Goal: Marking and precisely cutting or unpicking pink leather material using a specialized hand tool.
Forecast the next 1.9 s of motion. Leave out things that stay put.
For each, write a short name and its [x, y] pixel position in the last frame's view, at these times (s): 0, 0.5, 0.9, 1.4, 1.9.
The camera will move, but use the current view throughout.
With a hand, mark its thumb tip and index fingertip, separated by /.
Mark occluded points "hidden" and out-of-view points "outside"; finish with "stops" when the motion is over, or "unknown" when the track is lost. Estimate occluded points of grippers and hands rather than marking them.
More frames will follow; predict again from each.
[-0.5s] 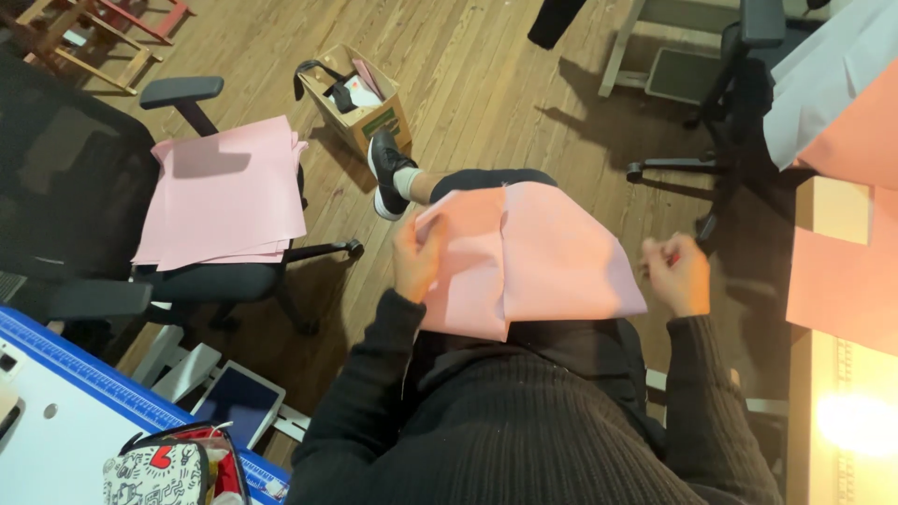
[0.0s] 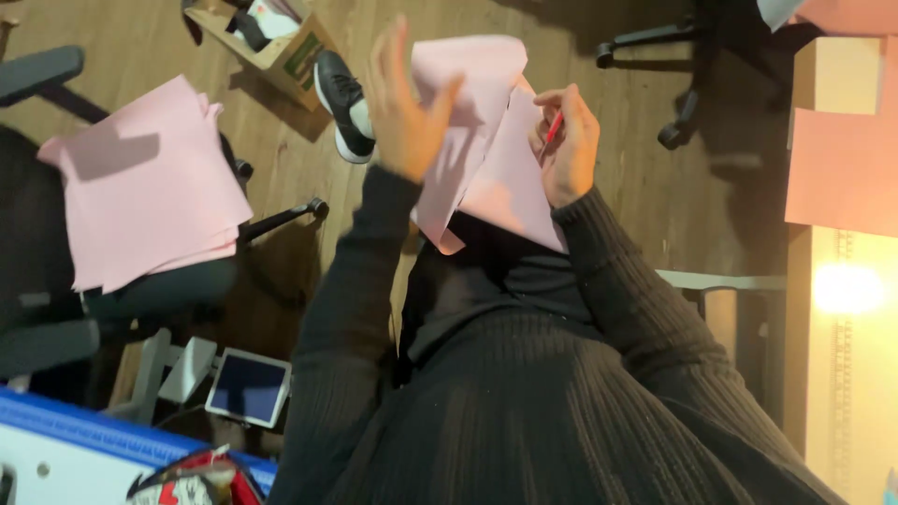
stitched pink leather piece: [488, 147] [479, 149] [470, 143] stops
red seam ripper: [553, 130] [544, 119] [522, 114] [525, 138] [522, 140]
left hand: [461, 86]/[424, 42] [476, 154]/[468, 131] [467, 145]/[468, 131] [467, 147]/[467, 138] [466, 149]/[469, 138]
right hand: [579, 91]/[548, 112] [561, 79]/[531, 99] [533, 107]/[527, 113] [543, 124]/[536, 133] [539, 125]/[536, 133]

